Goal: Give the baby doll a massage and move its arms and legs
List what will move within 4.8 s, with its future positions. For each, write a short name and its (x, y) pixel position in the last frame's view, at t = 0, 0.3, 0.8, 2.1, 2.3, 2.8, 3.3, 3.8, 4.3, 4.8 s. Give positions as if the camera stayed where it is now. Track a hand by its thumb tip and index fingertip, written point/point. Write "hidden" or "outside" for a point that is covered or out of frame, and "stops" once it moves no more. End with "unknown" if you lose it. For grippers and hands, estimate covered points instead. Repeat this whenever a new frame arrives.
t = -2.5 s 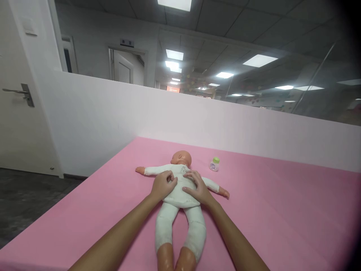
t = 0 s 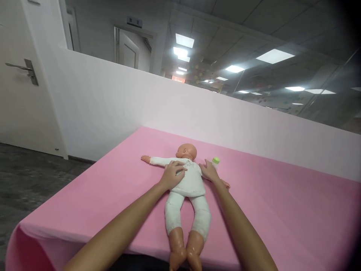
left hand: (184, 171)/(189, 171) (184, 171)/(189, 171) (188, 175)/(189, 162) (184, 174)/(185, 170) (183, 172)/(182, 173) (183, 172)/(186, 172) (184, 172)/(188, 168) (183, 172)/(185, 170) (186, 174)/(189, 169) (183, 172)/(187, 164)
right hand: (200, 164)/(203, 159) (202, 165)/(207, 161) (187, 175)/(187, 163) (188, 174)/(189, 168) (191, 174)/(191, 174) (191, 174)/(190, 169) (192, 173)/(191, 165) (192, 174)/(191, 172) (190, 174)/(192, 166) (192, 174)/(192, 166)

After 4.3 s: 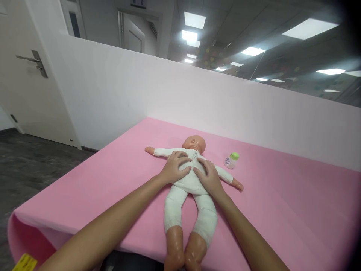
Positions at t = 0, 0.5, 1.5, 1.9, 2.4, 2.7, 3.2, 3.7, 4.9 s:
left hand: (190, 167)/(193, 162) (187, 166)/(192, 156) (188, 165)/(192, 163) (188, 166)/(185, 167) (188, 166)/(184, 168) (188, 166)/(183, 167) (187, 165)/(184, 168) (190, 169)/(185, 170) (190, 168)/(186, 170)
right hand: (195, 168)/(197, 158) (197, 167)/(198, 158) (193, 173)/(194, 157) (196, 174)/(192, 162) (191, 173)/(193, 159) (193, 171)/(194, 164) (191, 171)/(196, 158) (195, 174)/(196, 166) (196, 173)/(197, 165)

